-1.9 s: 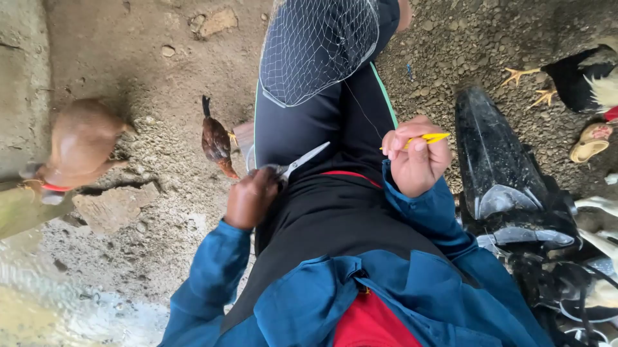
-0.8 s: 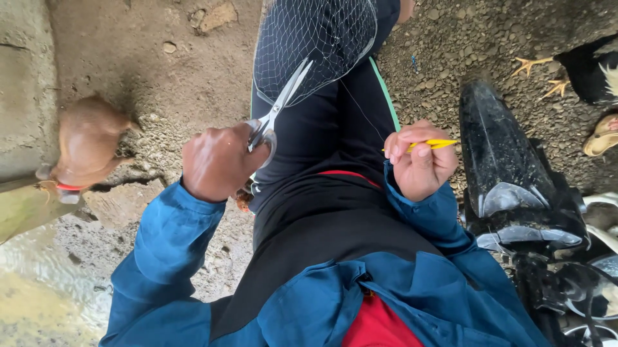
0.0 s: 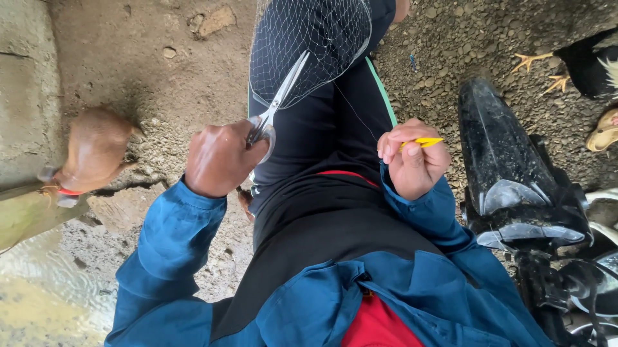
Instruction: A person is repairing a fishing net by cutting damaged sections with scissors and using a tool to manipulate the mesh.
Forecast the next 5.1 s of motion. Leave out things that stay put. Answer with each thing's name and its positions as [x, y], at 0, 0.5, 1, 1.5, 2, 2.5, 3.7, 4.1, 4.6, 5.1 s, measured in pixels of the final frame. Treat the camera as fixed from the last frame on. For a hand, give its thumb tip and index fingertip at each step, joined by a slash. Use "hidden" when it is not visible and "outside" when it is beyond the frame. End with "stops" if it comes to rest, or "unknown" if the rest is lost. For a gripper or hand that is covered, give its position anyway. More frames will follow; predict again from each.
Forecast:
metal scissors: [271, 110] [280, 127] [298, 174] [318, 164] stops
yellow netting needle: [420, 143] [419, 141] [416, 140] [376, 160] [354, 199] [312, 214] [366, 236] [371, 240] [296, 132] [308, 115]
left hand: [264, 146]/[246, 146] [270, 156]/[257, 148] [284, 188]/[271, 175] [358, 181]/[360, 152] [351, 199]/[365, 185] [327, 204]/[327, 202] [366, 230]/[375, 221] [370, 234]/[378, 227] [295, 146]/[305, 133] [308, 121]/[308, 108]
right hand: [414, 143]/[393, 137] [415, 142]/[393, 136] [411, 140]/[391, 133] [374, 162]/[351, 146] [328, 96]/[326, 93] [332, 70]/[340, 52] [329, 76]/[330, 71] [321, 99]/[324, 96] [335, 97]/[329, 95] [334, 104]/[326, 102]

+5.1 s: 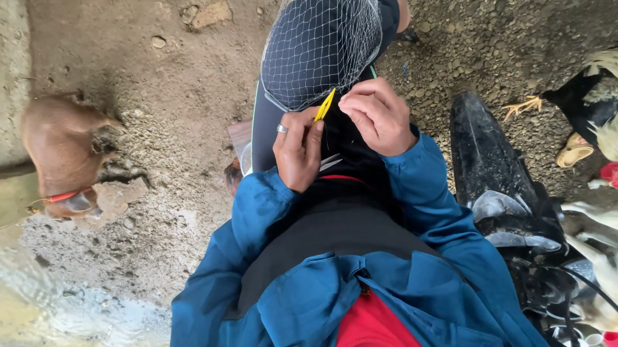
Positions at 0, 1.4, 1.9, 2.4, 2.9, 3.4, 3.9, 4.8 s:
yellow netting needle: [320, 114] [319, 118] [321, 116] [322, 115] [325, 113] [333, 100] [278, 113] [328, 176]
white mesh fishing net: [321, 53] [324, 54] [322, 55] [324, 55] [324, 55] [325, 53] [322, 50] [345, 56]
left hand: [319, 120]/[320, 107] [319, 124]/[318, 115] [320, 122]/[319, 115] [322, 121]/[320, 114] [324, 119]/[322, 111] [326, 109]/[332, 90] [277, 107]/[284, 107] [328, 181]/[335, 174]
right hand: [347, 105]/[339, 102] [348, 108]/[341, 106] [348, 105]/[342, 102] [348, 109]/[341, 104] [348, 111]/[343, 109] [347, 114]/[340, 110] [354, 111]/[346, 107] [374, 113]/[373, 104]

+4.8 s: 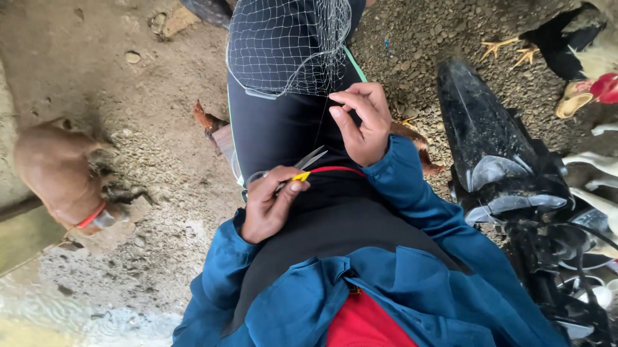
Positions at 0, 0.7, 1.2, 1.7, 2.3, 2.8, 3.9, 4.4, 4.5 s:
yellow netting needle: [297, 178] [319, 185] [329, 182] [296, 143] [298, 116] [344, 106] [259, 108] [278, 148] [282, 151]
white mesh fishing net: [288, 48] [289, 50] [288, 50] [289, 47] [296, 44] [303, 40] [294, 44] [289, 48] [287, 49]
left hand: [298, 184]/[305, 174] [317, 189]/[325, 183] [325, 187]/[333, 179] [289, 151]/[299, 132] [294, 122]/[310, 109] [328, 116]/[342, 97] [299, 114]/[311, 100] [331, 160]/[332, 158] [334, 166]/[332, 164]
right hand: [333, 104]/[331, 94] [329, 97]/[329, 95] [327, 93]/[325, 91] [333, 99]/[332, 99] [330, 108]/[335, 108] [322, 115]/[326, 114] [333, 109]/[329, 107] [323, 114]/[324, 111] [317, 122]/[319, 118]

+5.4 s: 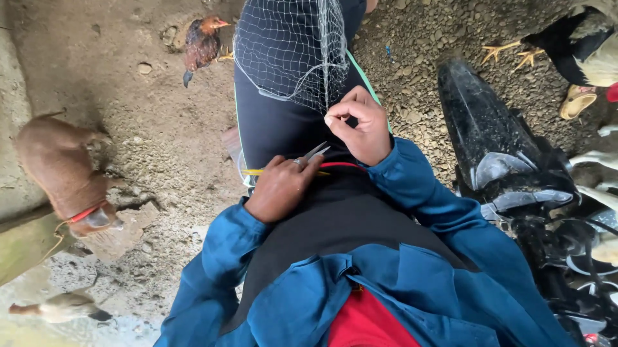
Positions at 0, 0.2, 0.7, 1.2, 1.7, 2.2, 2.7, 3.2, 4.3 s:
yellow netting needle: [280, 173] [278, 175] [273, 151] [278, 120] [293, 126] [269, 196] [270, 185] [261, 195] [268, 142]
left hand: [310, 168]/[320, 157] [302, 173]/[311, 160] [271, 156]/[279, 123] [303, 121]/[314, 107] [318, 131]/[329, 121] [260, 194]/[276, 189] [263, 213]/[270, 209] [273, 191]/[290, 182] [273, 146]/[280, 135]
right hand: [326, 119]/[326, 118] [331, 119]/[329, 116] [334, 110]/[334, 115] [339, 112]/[328, 116] [338, 118]/[331, 135] [327, 121]/[321, 120] [327, 107]/[326, 112] [334, 92]/[332, 97] [339, 61]/[335, 61]

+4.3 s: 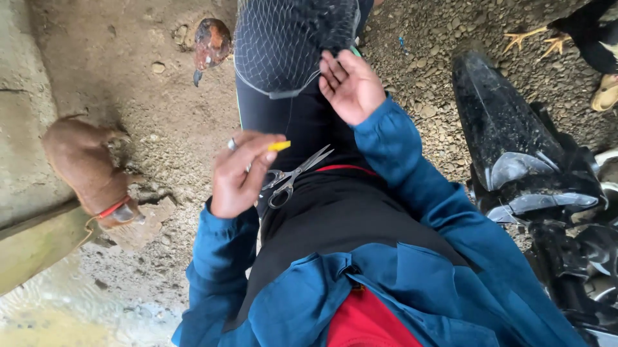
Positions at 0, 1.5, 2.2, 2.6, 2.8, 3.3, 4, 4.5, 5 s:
yellow netting needle: [270, 147] [384, 161] [384, 162] [271, 76] [269, 52] [295, 50] [293, 72] [263, 58] [268, 84]
white mesh fishing net: [296, 48] [301, 60] [306, 61] [311, 53] [314, 52] [323, 50] [316, 49] [313, 50] [307, 52]
left hand: [276, 151]/[283, 140] [399, 159]/[420, 159] [401, 164]/[417, 164] [296, 68]/[306, 67] [296, 65]/[307, 57] [314, 74]/[310, 76] [309, 86]/[322, 88] [285, 66]/[308, 60] [291, 86]/[306, 75]
right hand: [346, 56]/[342, 56] [362, 86]/[356, 88] [354, 95]/[336, 80] [360, 92]/[357, 89] [357, 93]/[354, 90] [356, 93]/[353, 88] [353, 95]/[348, 92] [357, 89]/[354, 87] [358, 90]/[355, 87]

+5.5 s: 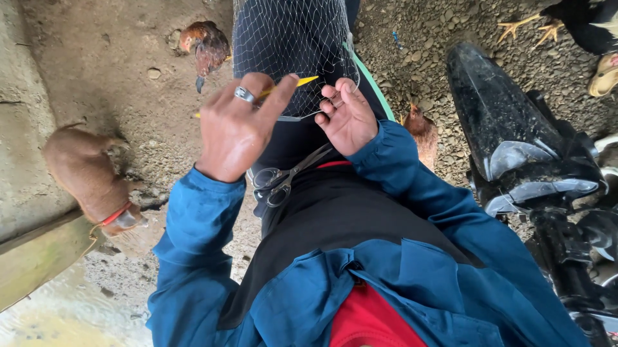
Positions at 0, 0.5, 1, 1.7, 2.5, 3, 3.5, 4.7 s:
yellow netting needle: [257, 96] [298, 140] [271, 114] [258, 73] [265, 74] [260, 60] [252, 58] [297, 114]
left hand: [271, 90]/[292, 73] [315, 134]/[325, 129] [297, 108]/[302, 107] [282, 83]/[290, 83] [282, 85]/[289, 90] [275, 67]/[293, 70] [278, 65]/[289, 67] [295, 123]/[291, 99]

